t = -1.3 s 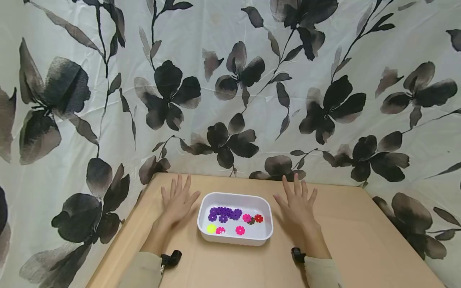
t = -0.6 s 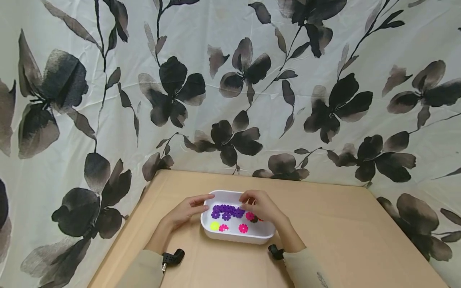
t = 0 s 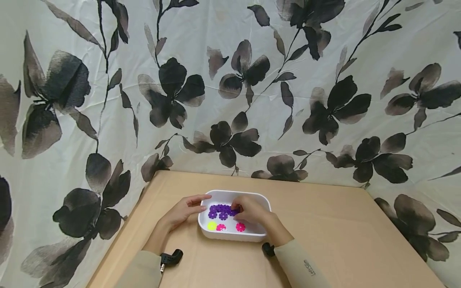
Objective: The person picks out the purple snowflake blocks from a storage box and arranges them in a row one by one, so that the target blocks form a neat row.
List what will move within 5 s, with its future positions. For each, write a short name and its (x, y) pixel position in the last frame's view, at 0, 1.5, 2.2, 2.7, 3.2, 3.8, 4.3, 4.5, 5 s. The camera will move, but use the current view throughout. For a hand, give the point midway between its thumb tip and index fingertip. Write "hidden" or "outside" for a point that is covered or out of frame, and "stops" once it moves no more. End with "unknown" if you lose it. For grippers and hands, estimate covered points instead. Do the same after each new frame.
purple snowflake block: (237, 210) (274, 197) (277, 215) stops
right hand: (231, 216) (273, 199) (277, 216) (277, 218) (277, 211) (257, 195) (235, 201) (232, 205) (232, 212)

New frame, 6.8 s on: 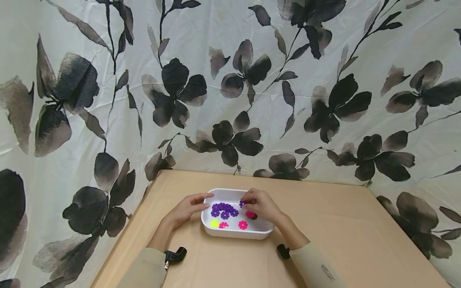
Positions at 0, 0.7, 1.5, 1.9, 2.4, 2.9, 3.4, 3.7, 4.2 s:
purple snowflake block: (242, 203) (269, 195) (287, 208) (288, 213) stops
right hand: (240, 206) (269, 196) (287, 208) (287, 214) (288, 216) (289, 217) (283, 202) (269, 195) (236, 201)

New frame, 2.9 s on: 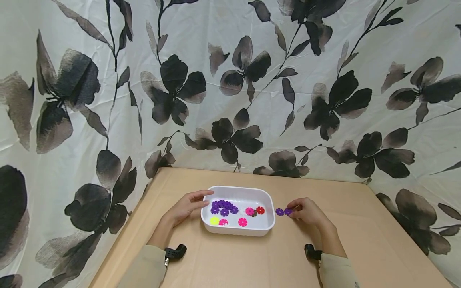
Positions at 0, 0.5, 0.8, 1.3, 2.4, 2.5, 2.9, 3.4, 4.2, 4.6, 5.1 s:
purple snowflake block: (229, 206) (229, 206) (229, 206) (229, 206) (228, 204) (228, 204) (228, 205) (228, 203) (252, 196) (276, 188) (291, 191)
right hand: (289, 214) (282, 199) (269, 192) (237, 198) (224, 206) (224, 206) (223, 208) (225, 206) (251, 197) (275, 189) (292, 190)

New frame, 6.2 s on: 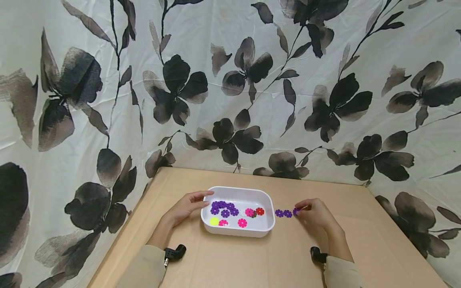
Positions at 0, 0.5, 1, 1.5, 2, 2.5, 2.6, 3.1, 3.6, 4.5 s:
right hand: (296, 212) (296, 215) (296, 216) (284, 197) (255, 197) (238, 202) (236, 204) (230, 212) stops

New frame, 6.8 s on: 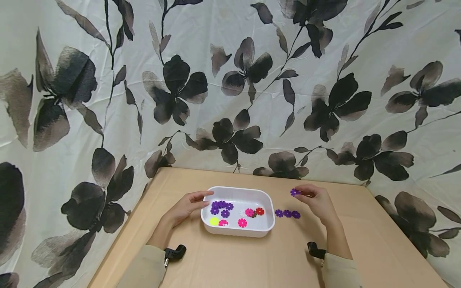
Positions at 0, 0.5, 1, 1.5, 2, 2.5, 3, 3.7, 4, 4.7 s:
purple snowflake block: (295, 192) (302, 201) (303, 208) (305, 212) stops
right hand: (295, 193) (304, 201) (305, 209) (305, 214) (305, 215) (305, 216) (293, 197) (258, 194) (243, 199) (227, 204)

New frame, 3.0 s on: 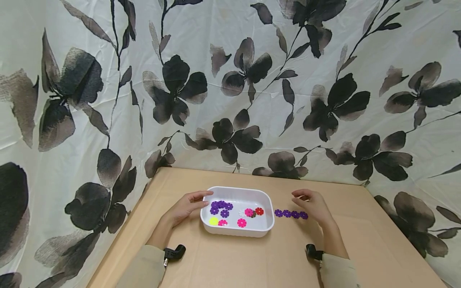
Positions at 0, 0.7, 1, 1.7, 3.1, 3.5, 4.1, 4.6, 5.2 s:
purple snowflake block: (229, 206) (229, 206) (229, 206) (229, 206) (232, 207) (232, 208) (233, 208) (235, 205) (268, 189)
right hand: (292, 197) (257, 193) (243, 198) (227, 204) (228, 211) (229, 210) (229, 212) (233, 207) (267, 192)

